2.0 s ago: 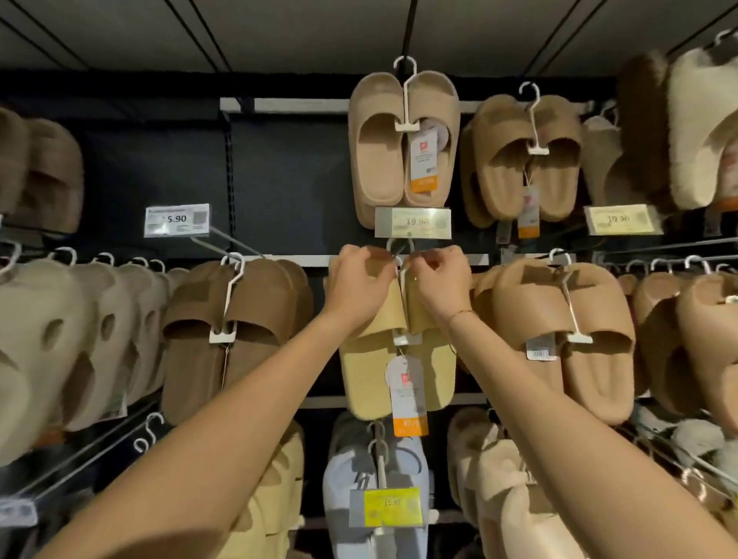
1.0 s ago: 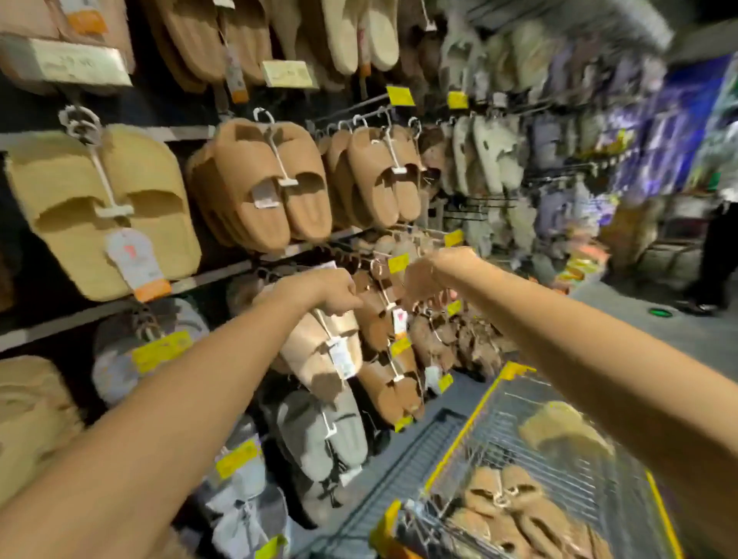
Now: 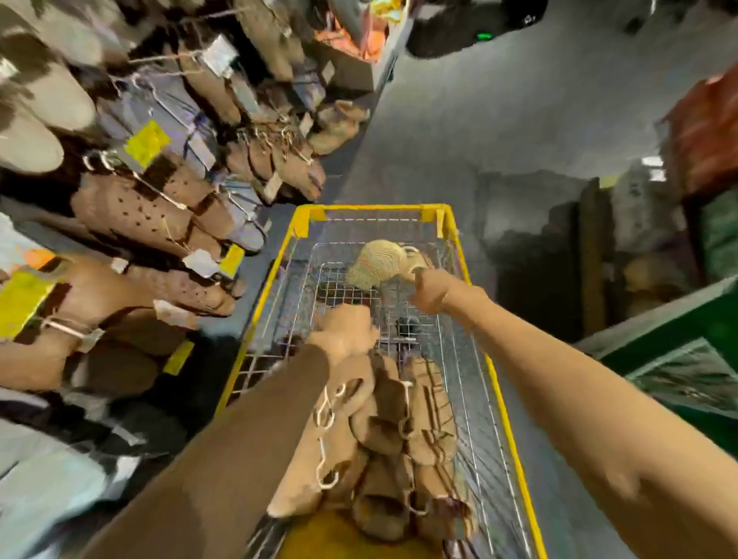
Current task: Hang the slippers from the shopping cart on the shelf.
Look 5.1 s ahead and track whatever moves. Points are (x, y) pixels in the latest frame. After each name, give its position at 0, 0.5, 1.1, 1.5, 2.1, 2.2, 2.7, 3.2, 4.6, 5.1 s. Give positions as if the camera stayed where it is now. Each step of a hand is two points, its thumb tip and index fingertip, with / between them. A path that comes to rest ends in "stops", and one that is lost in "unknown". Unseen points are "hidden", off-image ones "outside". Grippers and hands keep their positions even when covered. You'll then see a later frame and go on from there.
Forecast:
small yellow slippers: (387, 265) (379, 270) (242, 377) hidden hidden hidden hidden hidden hidden hidden
left hand: (376, 328)/(366, 334) (374, 313)/(375, 317) (203, 385)/(180, 339) unknown
right hand: (417, 302)/(419, 291) (404, 259)/(402, 251) (198, 329)/(182, 342) unknown

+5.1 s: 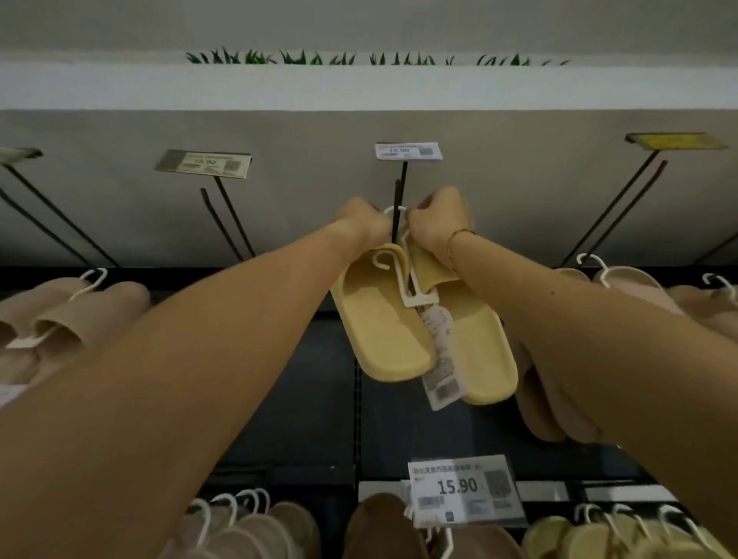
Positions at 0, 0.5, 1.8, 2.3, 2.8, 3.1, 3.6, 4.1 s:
small yellow slippers: (422, 313) (401, 368) hidden hidden hidden hidden hidden hidden
left hand: (391, 218)/(390, 230) (384, 288)/(381, 298) unknown
right hand: (409, 208)/(412, 214) (404, 288)/(406, 291) unknown

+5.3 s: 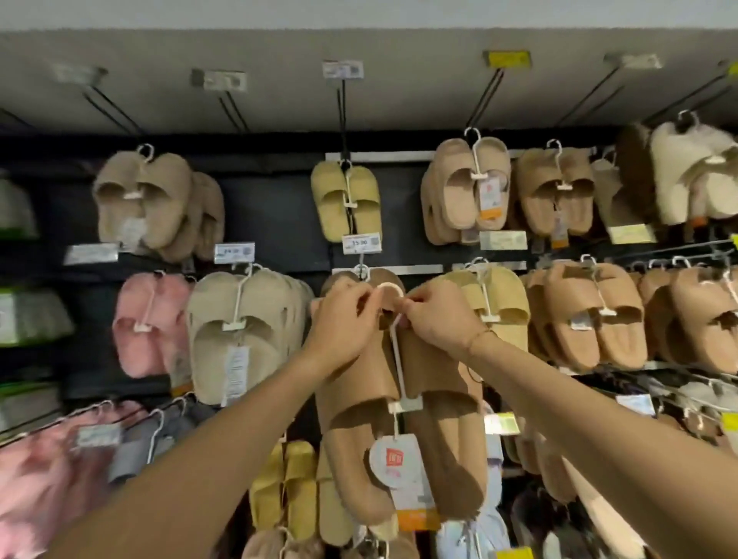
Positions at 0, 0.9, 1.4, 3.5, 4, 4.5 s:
tan slippers on white hanger: (401, 409) (199, 222) (206, 212) (260, 210) stops
left hand: (379, 288)/(384, 308) (165, 99)/(170, 126) (186, 121)/(188, 129) (282, 186)/(281, 190) (622, 356)/(608, 367) outside
right hand: (393, 294)/(397, 317) (193, 106)/(195, 114) (203, 122)/(206, 134) (302, 173)/(316, 170) unknown

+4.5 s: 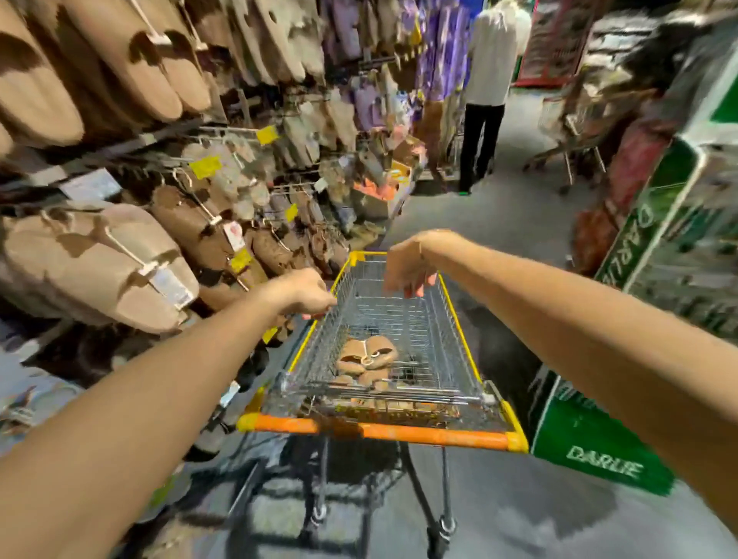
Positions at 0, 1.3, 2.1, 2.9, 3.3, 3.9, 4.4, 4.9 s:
tan slippers on white hanger: (367, 353) (369, 337) (336, 283) hidden hidden hidden hidden hidden
left hand: (332, 299)/(319, 316) (366, 358)/(369, 358) (327, 258)/(326, 242) unknown
right hand: (385, 287)/(398, 292) (368, 348)/(368, 351) (318, 230)/(321, 238) unknown

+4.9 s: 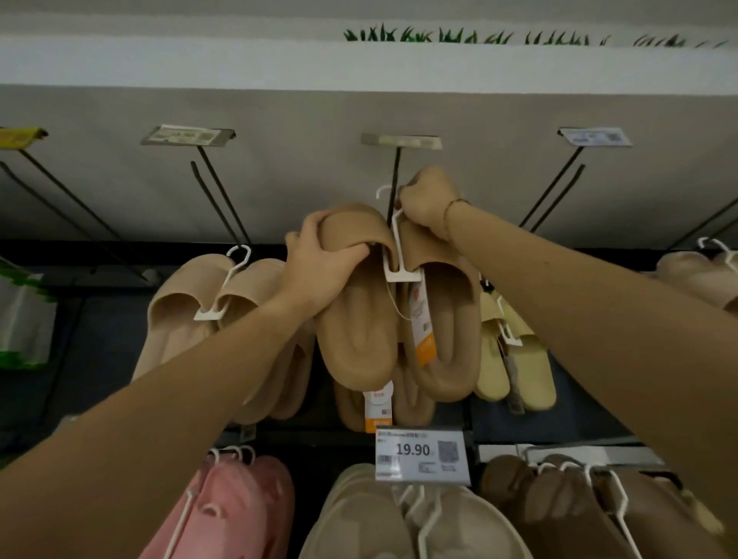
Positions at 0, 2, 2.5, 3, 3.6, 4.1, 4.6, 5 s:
tan slippers on white hanger: (398, 300) hidden hidden hidden hidden hidden (442, 343) (442, 343)

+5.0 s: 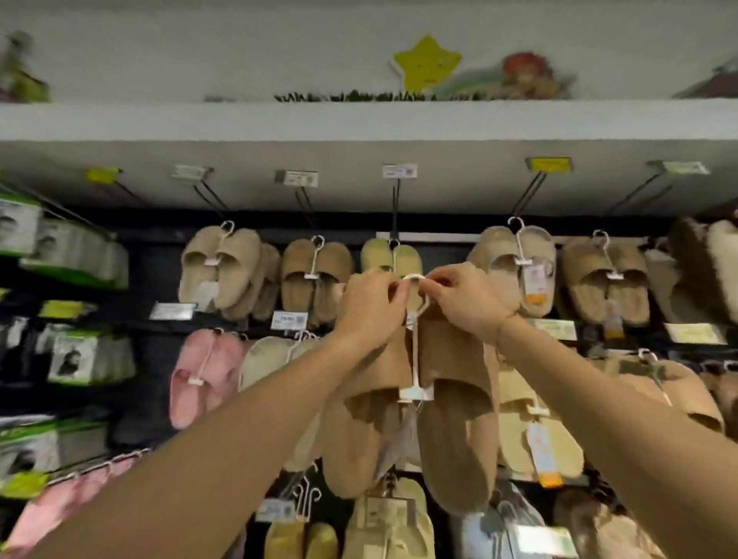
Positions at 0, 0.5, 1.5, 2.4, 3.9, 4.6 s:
tan slippers on white hanger: (413, 403) (334, 302) (306, 279) (298, 267) hidden hidden
left hand: (407, 277)/(401, 303) (314, 211)/(318, 230) (302, 220)/(301, 230) (386, 254)/(380, 255) unknown
right hand: (421, 277)/(417, 294) (326, 204)/(331, 221) (314, 220)/(316, 231) (400, 249)/(411, 252) unknown

